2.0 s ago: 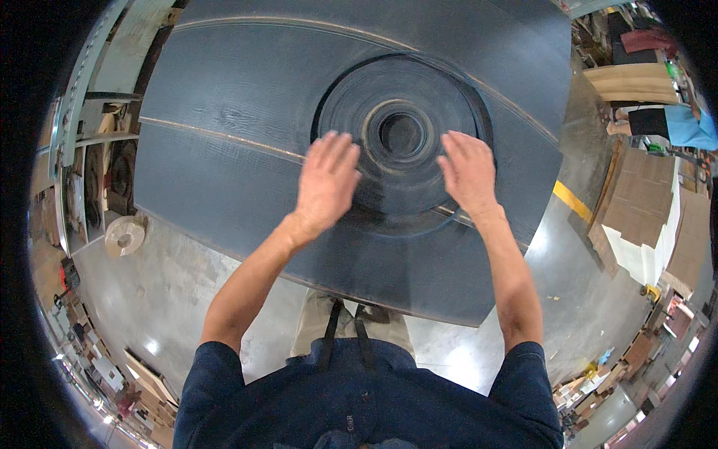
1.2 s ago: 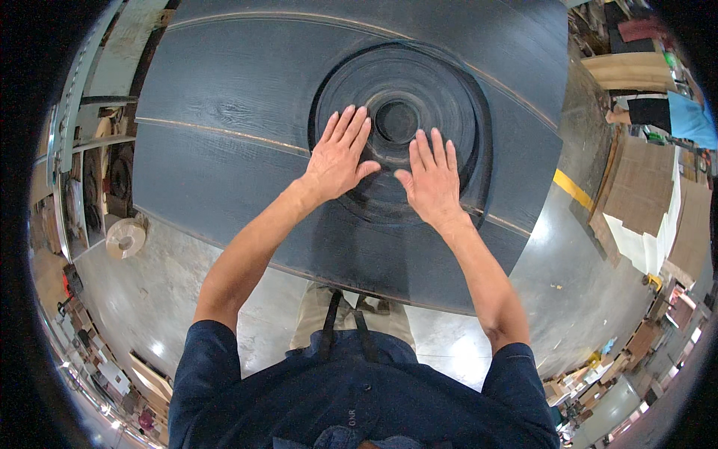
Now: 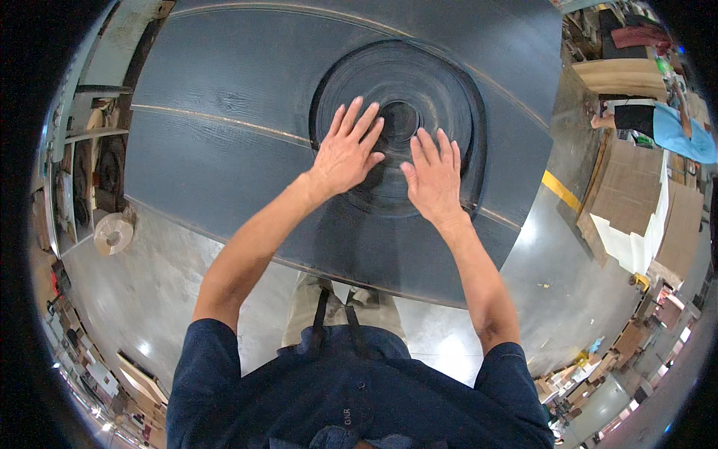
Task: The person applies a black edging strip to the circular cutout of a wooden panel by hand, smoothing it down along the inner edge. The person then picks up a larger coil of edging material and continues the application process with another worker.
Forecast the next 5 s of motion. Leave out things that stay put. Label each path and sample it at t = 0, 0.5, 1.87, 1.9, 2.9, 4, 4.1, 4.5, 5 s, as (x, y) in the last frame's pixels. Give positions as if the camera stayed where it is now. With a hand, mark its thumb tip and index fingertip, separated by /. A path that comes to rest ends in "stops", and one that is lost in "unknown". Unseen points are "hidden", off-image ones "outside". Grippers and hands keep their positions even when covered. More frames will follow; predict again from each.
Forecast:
black edging strip coil: (396, 123) (396, 123) (395, 122) (394, 121) (401, 126) (403, 123) (400, 121) (407, 127) (407, 136)
left hand: (381, 159)/(381, 123) (383, 140)/(383, 105) (396, 140)/(386, 102) (397, 136)/(390, 99) (380, 124)/(368, 90) (385, 114)/(374, 81) (393, 97)/(387, 66) (377, 123)/(369, 91) (372, 145)/(362, 110)
right hand: (407, 165)/(419, 137) (389, 173)/(400, 143) (396, 172)/(412, 144) (389, 177)/(404, 148) (400, 182)/(422, 155) (395, 193)/(419, 170) (375, 205)/(395, 177) (402, 191)/(426, 167) (419, 184)/(445, 162)

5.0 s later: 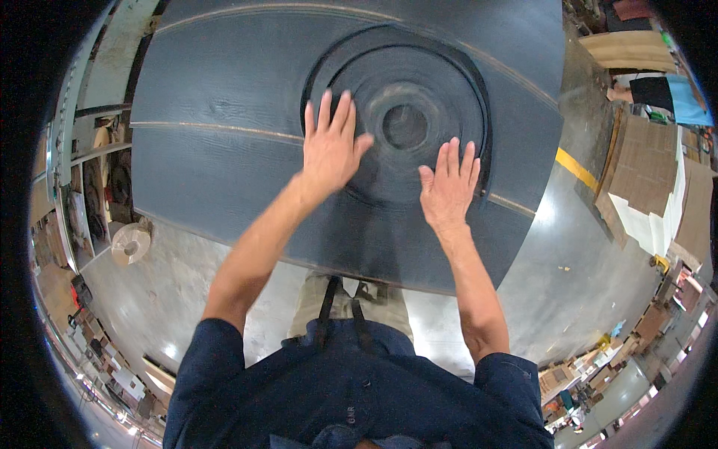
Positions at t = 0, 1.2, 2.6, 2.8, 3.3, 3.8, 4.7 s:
left hand: (367, 136)/(352, 102) (378, 107)/(368, 74) (333, 122)/(327, 98) (340, 127)/(335, 101) (372, 243)/(373, 223) (321, 195)/(327, 191) (351, 152)/(335, 132)
right hand: (421, 172)/(446, 147) (380, 201)/(404, 172) (499, 221)/(503, 205) (484, 245)/(490, 231) (374, 276)/(378, 275) (369, 230)/(386, 203) (390, 182)/(396, 129)

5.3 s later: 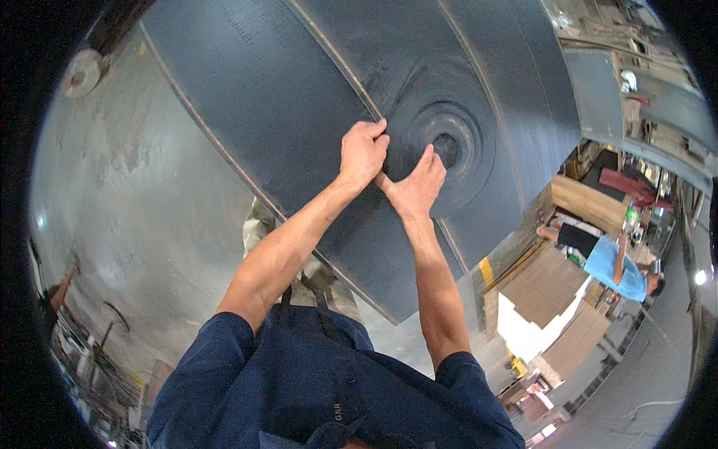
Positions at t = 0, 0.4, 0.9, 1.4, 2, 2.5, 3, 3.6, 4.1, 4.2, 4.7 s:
black edging strip coil: (444, 147) (436, 144) (438, 137) (437, 137) (430, 147) (427, 165) (409, 186) (181, 196) (127, 209) (119, 208) (103, 180)
left hand: (386, 137)/(382, 121) (398, 128)/(392, 93) (415, 135)/(407, 93) (431, 122)/(428, 83) (445, 121)/(453, 86) (393, 135)/(387, 125) (407, 209)/(414, 168) (188, 228)/(209, 163) (114, 182)/(133, 173) (107, 183)/(125, 173) (91, 164)/(114, 143)
right hand: (378, 173)/(430, 146) (412, 166)/(457, 161) (450, 146)/(477, 135) (399, 170)/(424, 149) (388, 167)/(427, 141) (381, 188)/(417, 159) (387, 212)/(419, 175) (203, 283)/(221, 196) (131, 255)/(151, 178) (122, 252)/(141, 176) (106, 231)/(125, 153)

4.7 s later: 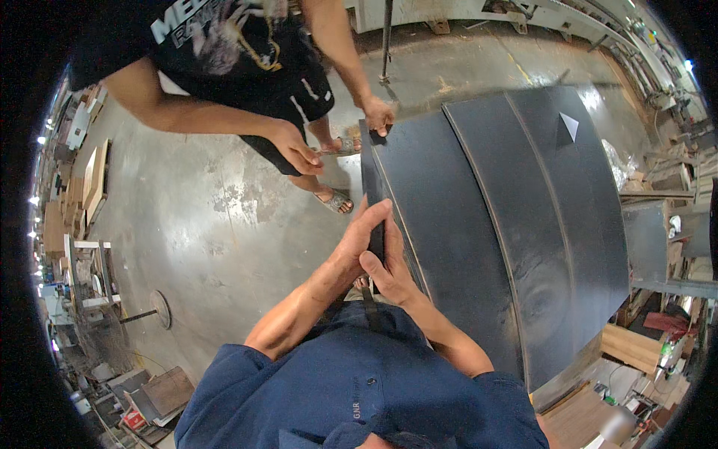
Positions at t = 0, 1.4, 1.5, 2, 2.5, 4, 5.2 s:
black edging strip coil: (374, 220) (372, 250) (372, 246) (381, 245) (383, 222) (407, 212) (421, 204)
left hand: (385, 203)/(392, 200) (385, 234)/(386, 240) (384, 230)/(385, 238) (394, 215)/(399, 219) (409, 215)/(413, 214) (433, 208)/(435, 210) (447, 197)/(448, 199)
right hand: (363, 259)/(390, 213) (354, 263)/(371, 252) (353, 261)/(370, 252) (394, 222)/(398, 225) (425, 202)/(432, 194) (438, 145)/(430, 154) (443, 137)/(436, 139)

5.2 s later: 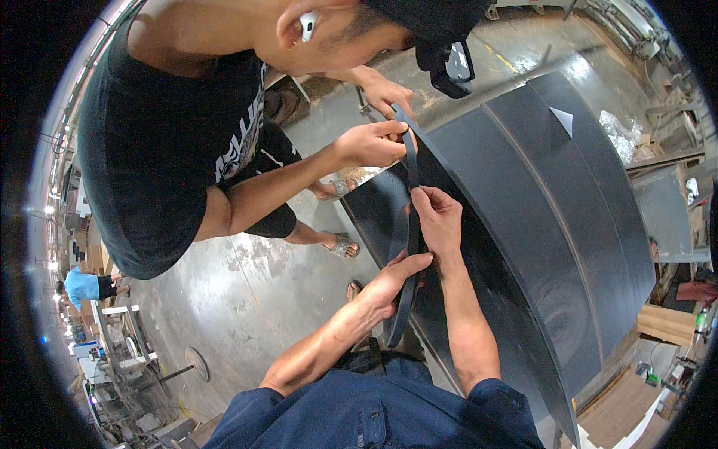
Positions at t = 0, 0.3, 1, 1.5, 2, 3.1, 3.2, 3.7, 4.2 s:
black edging strip coil: (405, 267) (406, 267) (411, 264) (412, 264) (404, 272) (331, 291) (324, 296) (298, 296) (280, 297)
long dark wooden panel: (485, 247) (485, 247) (485, 247) (485, 247) (485, 247) (484, 286) (481, 292) (463, 262) (461, 258)
left hand: (429, 257)/(433, 254) (429, 257)/(434, 253) (430, 254)/(439, 255) (436, 255)/(440, 251) (412, 266)/(421, 269) (326, 282)/(338, 283) (317, 285)/(330, 285) (301, 293)/(311, 288) (276, 298)/(292, 292)
right hand: (415, 191)/(410, 193) (416, 189)/(411, 191) (421, 187)/(415, 189) (423, 190)/(417, 191) (413, 203)/(408, 203) (449, 262)/(456, 263) (439, 272)/(442, 268) (426, 278)/(429, 253) (416, 277)/(418, 252)

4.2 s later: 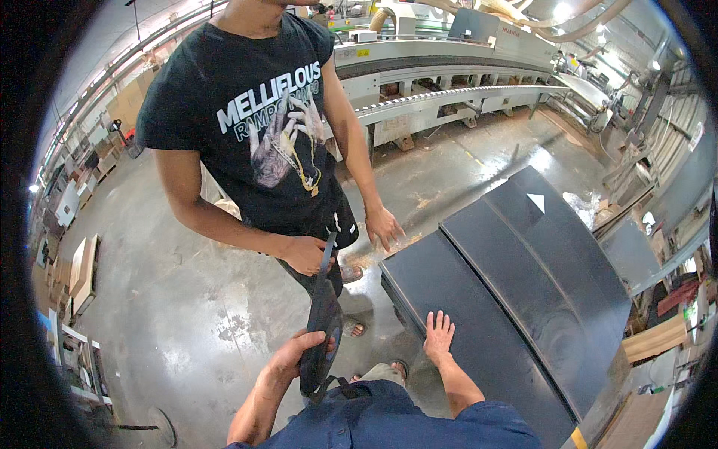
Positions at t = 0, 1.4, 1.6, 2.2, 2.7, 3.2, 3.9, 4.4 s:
black edging strip coil: (321, 337) (340, 354) (334, 360) (334, 362) (341, 337) (345, 331) (360, 270) (373, 223)
long dark wooden panel: (469, 318) (451, 309) stops
left hand: (321, 334)/(330, 334) (348, 351)/(352, 353) (339, 355)/(345, 357) (341, 352)/(344, 354) (353, 327)/(355, 329) (354, 307)/(363, 306) (355, 250)/(354, 237) (404, 244)/(407, 225)
right hand: (430, 339)/(431, 314) (406, 226)/(410, 204) (398, 270)/(400, 255) (397, 322)/(398, 314) (404, 316)/(404, 309) (402, 317)/(401, 312) (388, 328)/(390, 327) (389, 340)/(392, 344)

